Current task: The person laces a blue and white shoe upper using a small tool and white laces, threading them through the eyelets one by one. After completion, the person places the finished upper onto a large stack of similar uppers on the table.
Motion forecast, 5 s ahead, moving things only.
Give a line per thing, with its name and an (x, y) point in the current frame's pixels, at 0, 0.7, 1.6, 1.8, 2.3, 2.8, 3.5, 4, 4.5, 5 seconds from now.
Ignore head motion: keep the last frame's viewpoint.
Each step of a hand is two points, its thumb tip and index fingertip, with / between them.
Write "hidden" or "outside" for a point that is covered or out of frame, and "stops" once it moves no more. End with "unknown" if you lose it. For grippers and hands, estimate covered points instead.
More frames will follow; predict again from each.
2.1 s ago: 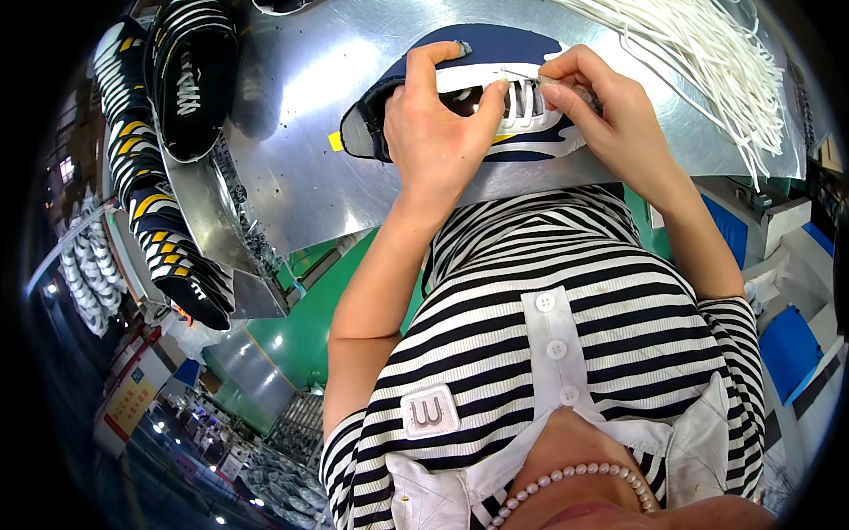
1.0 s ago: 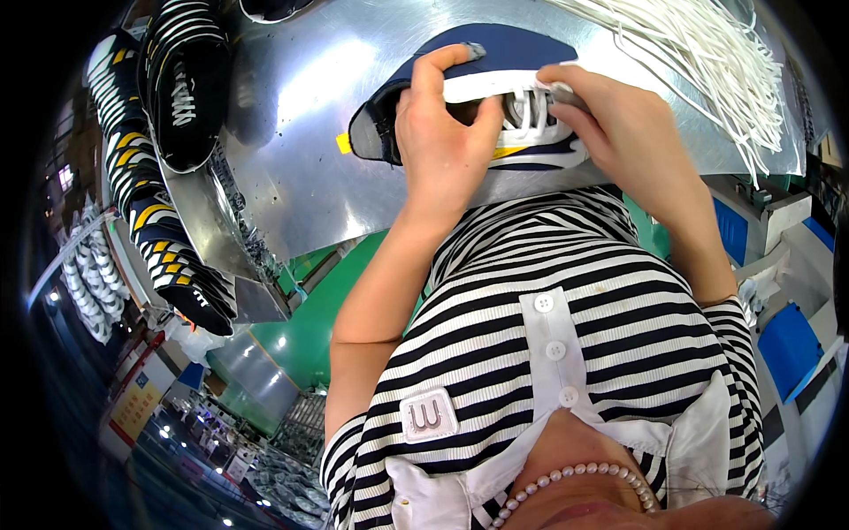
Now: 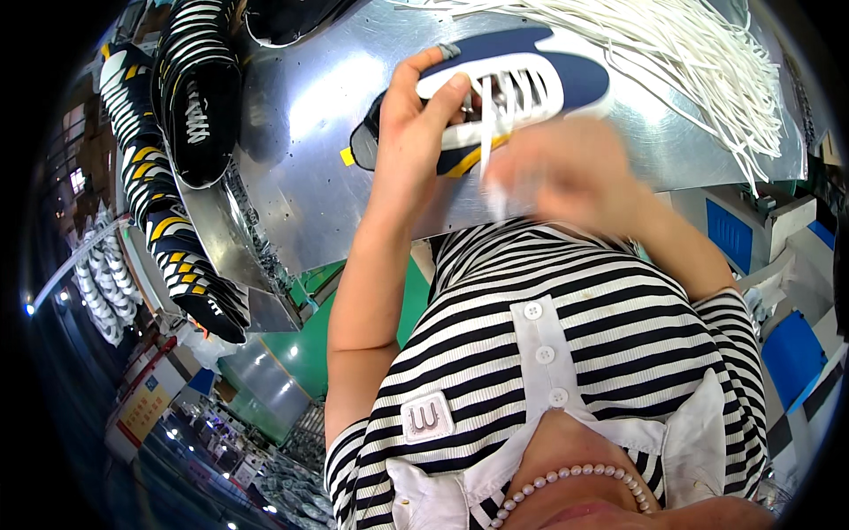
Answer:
blue and white shoe upper: (480, 99) (463, 102) (461, 96) (462, 91) (472, 97) (476, 131) (240, 205) (206, 130) (206, 139) (206, 139)
blue and white shoe upper: (292, 19) (292, 19) (292, 19) (292, 19) (292, 19) (292, 19) (292, 19) (292, 19) (228, 40) (355, 159)
small lacing hook tool: (548, 96) (540, 120) (529, 97) (552, 130) (547, 89) (541, 54) (478, 32) (444, 14) outside (438, 17)
white shoelace: (499, 106) (492, 102) (483, 89) (486, 79) (488, 87) (506, 127) (275, 120) (199, 136) stops
left hand: (463, 82)/(447, 59) (472, 144)/(455, 114) (497, 121)/(465, 109) (495, 121)/(462, 106) (500, 135)/(491, 114) (486, 181)/(456, 169) (238, 181)/(241, 161) (273, 63)/(237, 75) (230, 66)/(187, 79) (339, 167)/(322, 160)
right hand: (508, 187)/(493, 179) (502, 124)/(503, 121) (505, 104)/(508, 95) (527, 132)/(537, 127) (502, 124)/(518, 121) (530, 64)/(539, 50) (456, 45)/(455, 27) (464, 18)/(461, 9) outside (608, 80)/(585, 39)

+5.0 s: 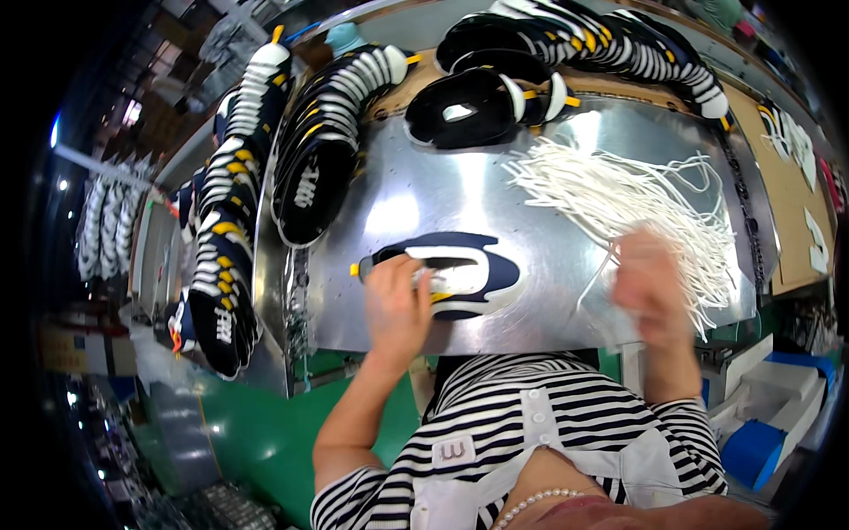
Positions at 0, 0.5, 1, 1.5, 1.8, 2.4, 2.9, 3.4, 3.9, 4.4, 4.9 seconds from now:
blue and white shoe upper: (444, 276) (448, 258) (481, 252) (472, 257) (456, 272) (467, 244) (466, 231) (474, 251) (475, 270) stops
small lacing hook tool: (529, 204) (517, 243) (537, 258) (525, 264) (521, 262) (559, 213) (526, 261) (578, 293) (521, 206) (522, 267) hidden
white shoelace: (594, 278) (516, 298) (524, 301) (518, 313) (509, 320) (515, 312) (513, 285) (546, 286) (506, 239) (509, 254) (520, 233)
left hand: (427, 276)/(418, 265) (456, 234)/(488, 254) (495, 246)/(508, 248) (498, 256)/(501, 252) (506, 266)/(504, 257) (483, 247)/(476, 245) (485, 268)/(481, 255) (484, 280)/(480, 259) (504, 257)/(486, 258) (500, 250)/(476, 257) (499, 273)/(502, 260)
right hand: (619, 262)/(614, 244) (502, 243)/(496, 241) (516, 260)/(514, 263) (527, 269)/(524, 261) (524, 266)/(527, 256) (526, 230)/(534, 207) (506, 265)/(509, 261) (554, 302)/(550, 294) (500, 218)/(501, 205) (522, 269)/(526, 269) (512, 274)/(516, 255)

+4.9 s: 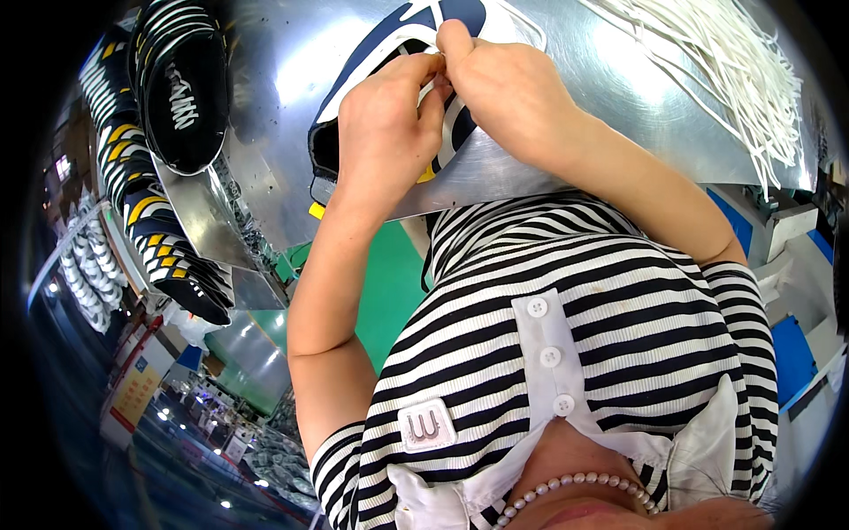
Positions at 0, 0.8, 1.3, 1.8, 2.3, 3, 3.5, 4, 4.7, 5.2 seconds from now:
blue and white shoe upper: (405, 86) (359, 76) (384, 83) (383, 72) (451, 68) (445, 71) (450, 69) (455, 72) (456, 63) (472, 68)
small lacing hook tool: hidden hidden (521, 39) (535, 30) (596, 34) (533, 12) (518, 36) (507, 25) (490, 11) hidden
white shoelace: (458, 19) (433, 137) (452, 155) (445, 146) (449, 68) (484, 53) (501, 76) (504, 79) (512, 73) (512, 59)
left hand: (441, 87)/(440, 66) (397, 105)/(394, 84) (425, 95)/(423, 105) (388, 74)/(386, 70) (330, 160)/(322, 147) (444, 52)/(439, 63) (473, 43)/(464, 41) (475, 51)/(473, 53) (489, 53)/(479, 33) (430, 109)/(420, 87)
right hand: (466, 80)/(463, 52) (595, 68)/(600, 51) (471, 68)/(514, 34) (488, 56)/(521, 31) (565, 45)/(591, 34) (497, 23)/(496, 4) (501, 53)/(505, 19) (523, 39)/(530, 40) (500, 12)/outside outside

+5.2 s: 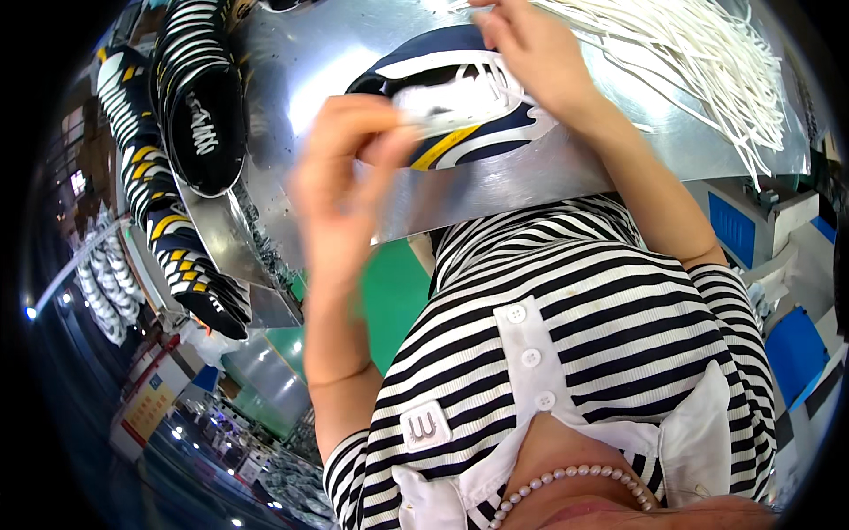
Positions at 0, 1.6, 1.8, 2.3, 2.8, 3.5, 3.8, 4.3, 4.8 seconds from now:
blue and white shoe upper: (454, 99) (449, 113) (448, 126) (447, 127) (443, 122) (452, 103) (447, 99) (449, 100) (429, 80)
small lacing hook tool: hidden hidden (478, 63) (501, 71) (483, 97) (524, 57) (521, 56) (545, 93) (592, 156)
white shoelace: (478, 90) (487, 103) (485, 123) (502, 124) (483, 128) (484, 87) (481, 84) (490, 87) (469, 96)
left hand: (412, 141)/(401, 123) (475, 153)/(432, 126) (484, 154)/(403, 85) (458, 110)/(415, 93) (452, 113)/(411, 93) (423, 105)/(396, 74) (438, 78)/(375, 54) (473, 141)/(429, 92) (457, 92)/(436, 79)
right hand: (484, 20)/(486, 7) (483, 44)/(466, 35) (461, 65)/(451, 57) (475, 88)/(469, 75) (485, 105)/(494, 94) (513, 65)/(513, 45) (502, 64)/(506, 48) (531, 96)/(538, 76) (562, 173)/(561, 151)

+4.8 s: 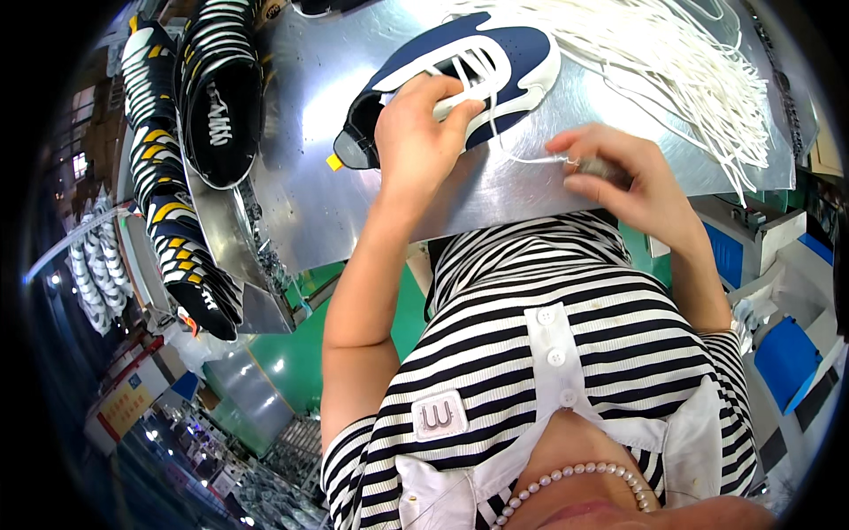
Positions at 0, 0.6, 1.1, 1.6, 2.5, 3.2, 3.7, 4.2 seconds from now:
blue and white shoe upper: (454, 90) (440, 62) (462, 107) (468, 114) (482, 128) (465, 122) (468, 124) (488, 122)
small lacing hook tool: (597, 168) (550, 111) (549, 118) (542, 69) hidden (511, 102) (512, 121) hidden
white shoelace: (491, 106) (501, 79) (504, 99) (506, 96) (525, 121) (499, 141) (498, 136) (529, 124)
left hand: (478, 103)/(460, 90) (494, 103)/(488, 94) (490, 122)/(482, 111) (507, 127)/(484, 115) (516, 155)/(503, 144) (497, 156)/(493, 151) (494, 156)/(493, 153) (499, 165)/(494, 148)
right hand: (569, 182)/(569, 163) (516, 113)/(520, 98) (523, 139)/(518, 129) (524, 73)/(523, 59) (534, 150)/(546, 140) (498, 118)/(489, 101) (520, 135)/(510, 118) outside

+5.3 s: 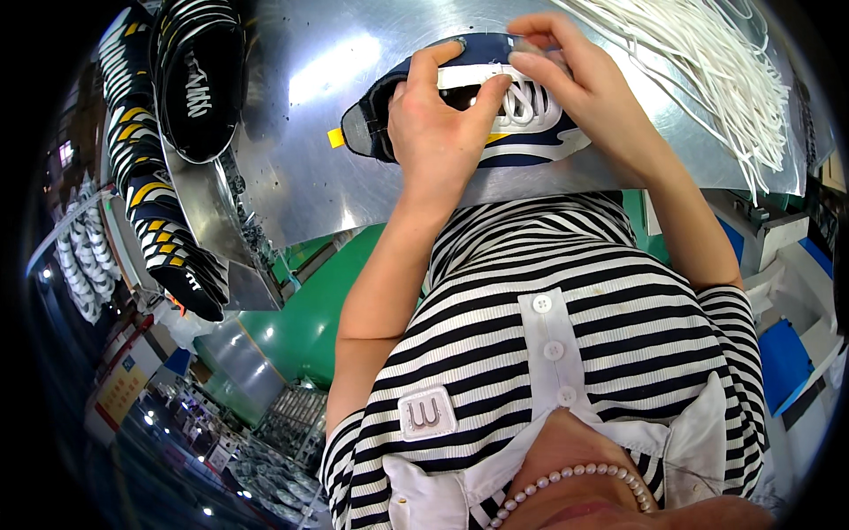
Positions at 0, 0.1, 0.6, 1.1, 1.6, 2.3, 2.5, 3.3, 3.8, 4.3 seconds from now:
blue and white shoe upper: (475, 102) (472, 102) (468, 98) (465, 99) (466, 97) (467, 82) (473, 93) (457, 90) (465, 86) (465, 87)
small lacing hook tool: (533, 50) (533, 73) (530, 51) (526, 31) (564, 67) (554, 135) (551, 132) (527, 104) (529, 111) (530, 118)
white shoelace: (519, 102) (515, 103) (501, 106) (497, 91) (503, 89) (493, 77) (500, 90) (484, 75) stops
left hand: (500, 83)/(454, 54) (498, 85)/(454, 57) (484, 97)/(462, 64) (466, 91)/(436, 56) (477, 94)/(440, 42) (456, 80)/(417, 47) (470, 136)/(449, 102) (481, 114)/(456, 102) (500, 126)/(490, 108) (488, 122)/(469, 93)
right hand: (516, 60)/(517, 49) (535, 75)/(536, 66) (506, 95)/(508, 73) (531, 55)/(529, 41) (526, 75)/(511, 50) (523, 136)/(517, 123) (517, 133)/(522, 128) (513, 107)/(518, 100) (496, 112)/(508, 110) (537, 123)/(540, 121)

